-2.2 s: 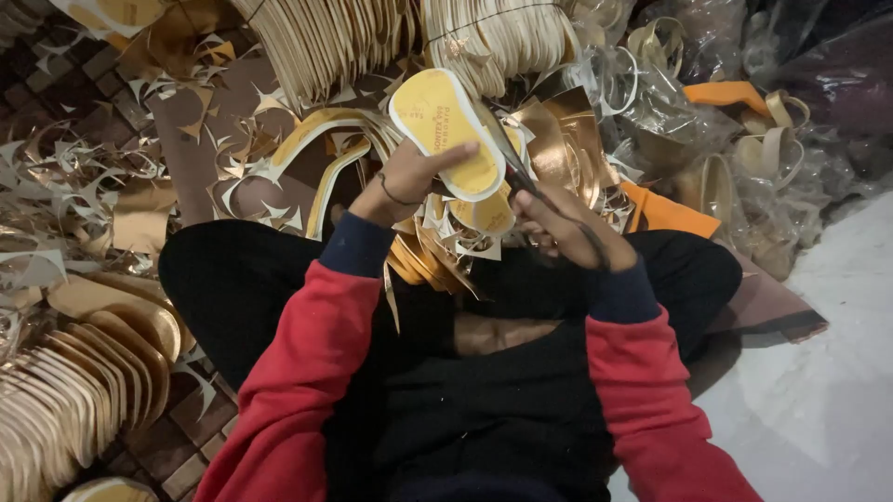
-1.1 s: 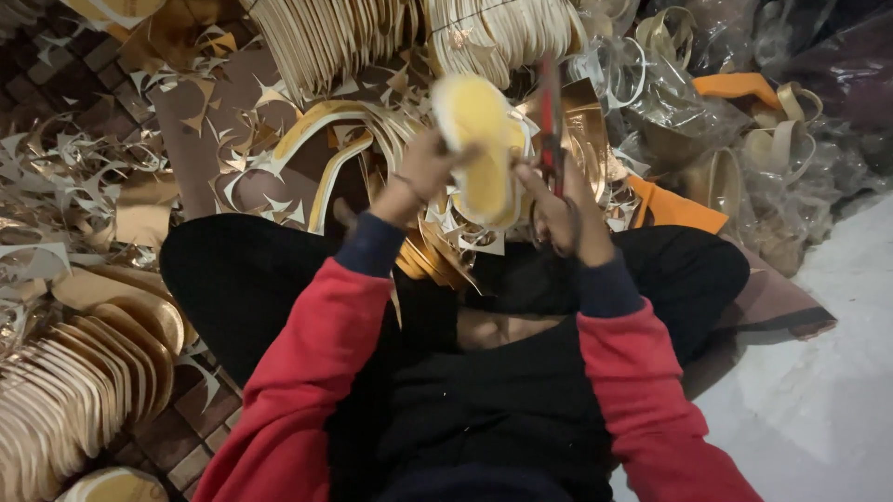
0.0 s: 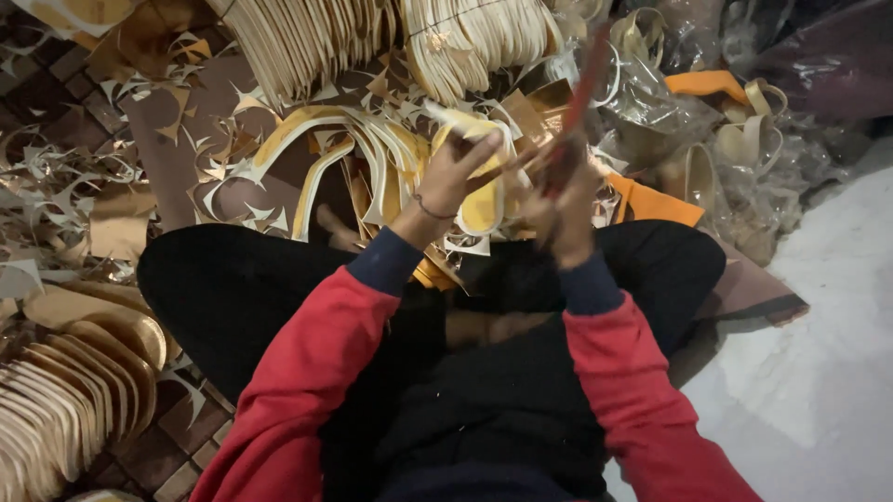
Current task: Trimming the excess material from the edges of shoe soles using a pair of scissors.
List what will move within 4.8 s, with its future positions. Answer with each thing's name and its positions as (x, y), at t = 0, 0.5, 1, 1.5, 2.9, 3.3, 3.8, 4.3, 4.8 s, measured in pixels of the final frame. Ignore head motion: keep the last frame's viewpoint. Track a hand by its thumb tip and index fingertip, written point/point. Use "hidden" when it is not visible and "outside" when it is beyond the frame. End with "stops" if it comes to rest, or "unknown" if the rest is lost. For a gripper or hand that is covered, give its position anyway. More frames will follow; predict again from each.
red-handled scissors: (569, 132) (497, 168) (500, 162) (500, 165) (495, 158) (503, 160) (524, 145) (498, 171) (494, 169)
yellow sole with white border: (472, 134) (451, 165) (452, 175) (455, 174) (423, 125) (431, 133) (459, 157) (453, 170) (453, 176)
left hand: (502, 134)/(484, 121) (483, 127)/(462, 138) (489, 147)/(464, 155) (488, 143)/(465, 144) (450, 103)/(449, 118) (468, 120)/(458, 127) (517, 180)/(499, 159) (461, 118)/(452, 130) (476, 130)/(462, 141)
right hand: (525, 150)/(533, 151) (488, 192)/(476, 178) (508, 175)/(483, 204) (503, 176)/(483, 204) (491, 170)/(466, 199) (488, 182)/(484, 211) (497, 167)/(500, 163) (484, 193)/(481, 194) (475, 188)/(488, 232)

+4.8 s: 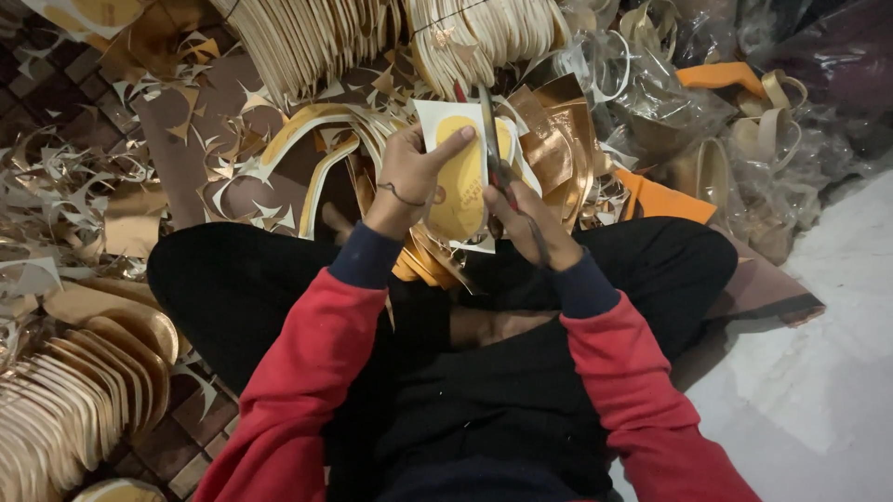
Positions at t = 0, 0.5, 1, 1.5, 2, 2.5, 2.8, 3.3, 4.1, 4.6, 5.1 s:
red-handled scissors: (497, 167) (503, 160) (489, 151) (499, 145) (507, 159) (576, 136) (571, 133) (651, 113) (491, 164) (500, 159) (498, 160)
yellow sole with white border: (455, 174) (429, 193) (405, 116) (423, 113) (428, 116) (482, 159) (476, 182) stops
yellow sole with white border: hidden hidden hidden hidden hidden hidden hidden (543, 117) (445, 142) (450, 147) (452, 150)
left hand: (478, 128)/(465, 139) (459, 139)/(459, 162) (442, 105)/(423, 88) (463, 116)/(440, 102) (470, 125)/(451, 108) (495, 179)/(464, 183) (494, 195)/(453, 193) (447, 99)/(434, 116) (461, 103)/(452, 119) (479, 116)/(462, 135) (479, 118)/(464, 132)
right hand: (477, 187)/(490, 231) (509, 179)/(506, 208) (482, 174)/(477, 197) (501, 164)/(480, 190) (517, 178)/(521, 212) (539, 149)/(575, 107) (546, 166)/(583, 93) (578, 118)/(610, 119) (487, 189)/(469, 207) (482, 174)/(473, 196) (483, 172)/(479, 198)

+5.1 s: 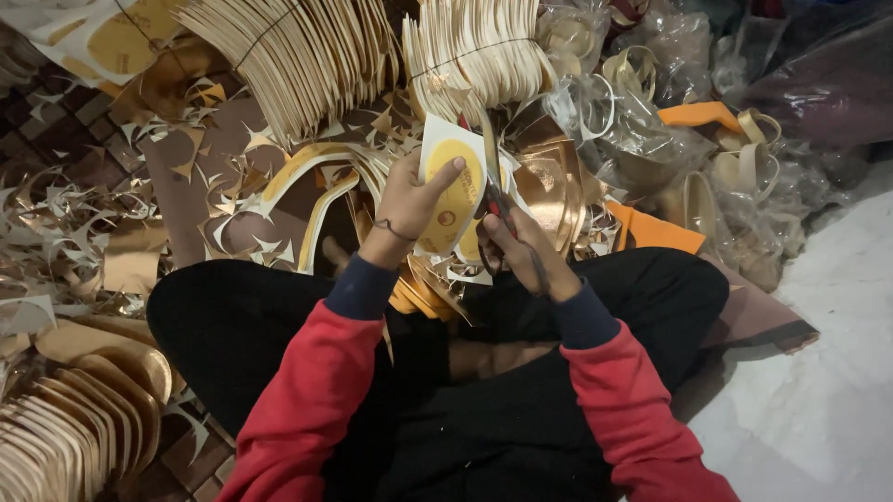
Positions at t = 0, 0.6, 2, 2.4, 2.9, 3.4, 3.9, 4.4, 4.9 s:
red-handled scissors: (495, 197) (496, 190) (491, 187) (502, 192) (519, 177) (493, 201) (492, 209) (497, 207) (502, 204)
yellow sole with white border: (451, 188) (446, 188) (424, 156) (437, 159) (458, 174) (445, 180) (438, 152) (453, 162) (462, 172)
left hand: (476, 158)/(462, 171) (474, 167)/(458, 173) (432, 138)/(431, 139) (465, 152)/(450, 149) (476, 158)/(475, 176) (441, 133)/(440, 149) (451, 156)/(441, 139) (467, 173)/(458, 146) (476, 179)/(467, 158)
right hand: (481, 208)/(477, 232) (502, 203)/(487, 231) (499, 205)/(481, 228) (507, 215)/(489, 235) (488, 203)/(490, 205) (472, 228)/(480, 234) (480, 237)/(466, 227) (495, 232)/(480, 237) (502, 216)/(472, 221)

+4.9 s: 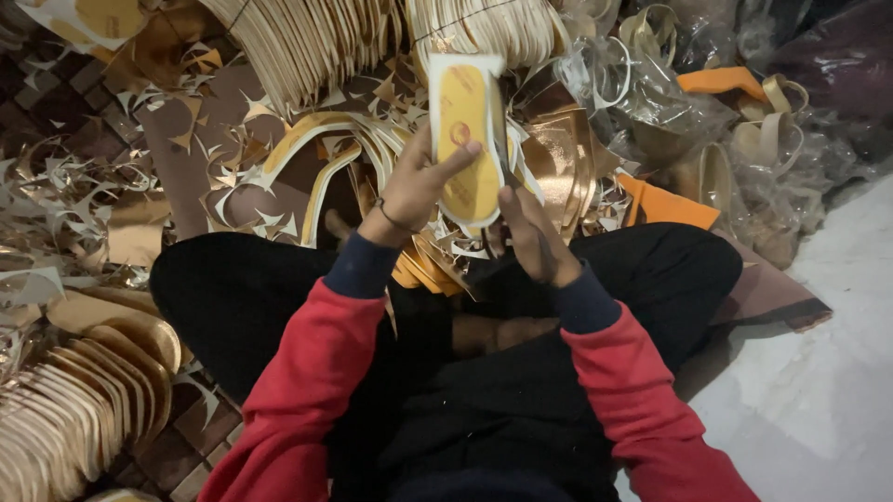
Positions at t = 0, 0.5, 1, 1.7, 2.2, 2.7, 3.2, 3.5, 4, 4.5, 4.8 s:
red-handled scissors: (508, 174) (504, 174) (500, 166) (506, 166) (521, 155) (489, 158) (514, 163) (580, 144) (608, 138) (634, 130) (628, 124)
yellow sole with white border: (466, 139) (462, 151) (467, 174) (440, 195) (392, 54) (411, 110) (424, 117) (467, 166) (453, 151) stops
left hand: (481, 147)/(471, 125) (475, 114)/(471, 149) (479, 130)/(464, 131) (473, 175)/(471, 163) (411, 108)/(387, 85) (470, 119)/(454, 114) (473, 133)/(454, 119) (464, 179)/(442, 143) (507, 173)/(505, 157) (506, 181)/(506, 174) (509, 187)/(510, 195)
right hand: (508, 186)/(476, 192) (486, 187)/(479, 208) (479, 167)/(456, 165) (523, 185)/(509, 220) (527, 174)/(506, 187) (474, 191)/(459, 190) (521, 178)/(515, 209) (548, 173)/(581, 139) (587, 148)/(598, 145) (616, 147)/(626, 141) (613, 146)/(625, 132)

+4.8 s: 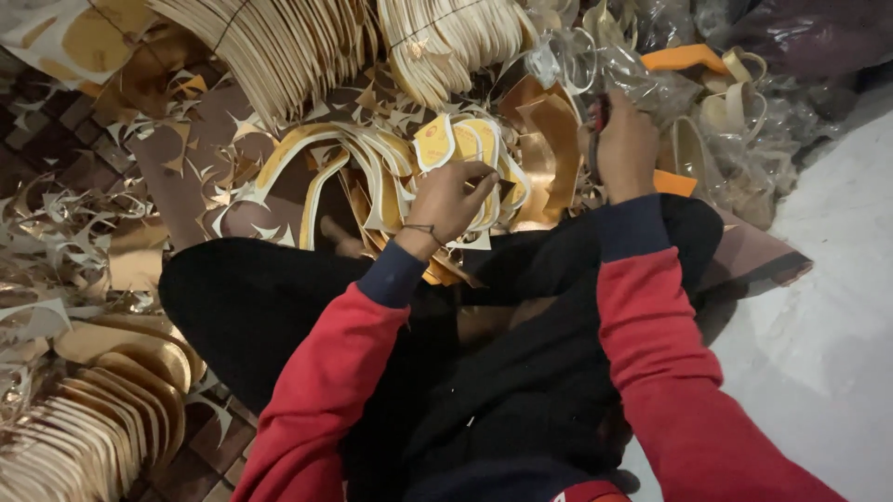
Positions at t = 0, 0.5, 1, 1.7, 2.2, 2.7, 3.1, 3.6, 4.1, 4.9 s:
red-handled scissors: (601, 106) (572, 105) (502, 164) (498, 153) (510, 154) (494, 158) (497, 153) (507, 153) (505, 151) (493, 159)
yellow sole with white border: hidden (511, 167) (456, 165) (455, 170) (460, 195) (415, 121) (423, 132) (441, 138) (434, 136) (454, 164)
left hand: (496, 174)/(498, 183) (513, 148)/(483, 132) (465, 119)/(453, 134) (475, 127)/(458, 141) (473, 148)/(471, 159) (445, 108)/(435, 103) (452, 113)/(442, 110) (478, 121)/(466, 123) (471, 125)/(456, 124) (462, 119)/(451, 126)
right hand: (590, 129)/(600, 114) (529, 147)/(543, 129) (487, 188)/(482, 179) (504, 166)/(488, 186) (522, 159)/(508, 192) (487, 184)/(489, 202) (498, 163)/(481, 190) (507, 168)/(485, 189) (512, 161)/(504, 192) (488, 179)/(480, 181)

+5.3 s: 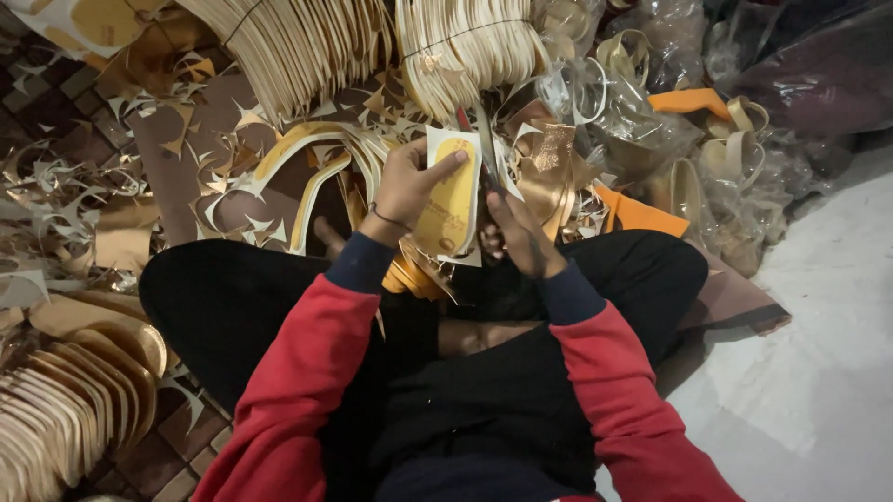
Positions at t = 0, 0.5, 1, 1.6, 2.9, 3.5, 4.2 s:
red-handled scissors: (491, 177) (524, 168) (526, 164) (484, 175) (501, 178) (564, 156) (612, 156)
yellow sole with white border: (448, 192) (446, 198) (454, 128) (412, 125) (438, 133) (461, 180) (458, 183)
left hand: (470, 156)/(455, 158) (476, 188)/(459, 173) (418, 116)/(403, 103) (466, 135)/(452, 129) (479, 161)/(468, 149) (472, 188)/(445, 191) (473, 169)/(462, 170)
right hand: (490, 192)/(470, 205) (529, 180)/(518, 203) (530, 181)/(503, 186) (474, 200)/(460, 205) (499, 190)/(493, 228) (543, 183)/(569, 168) (581, 155)/(599, 151)

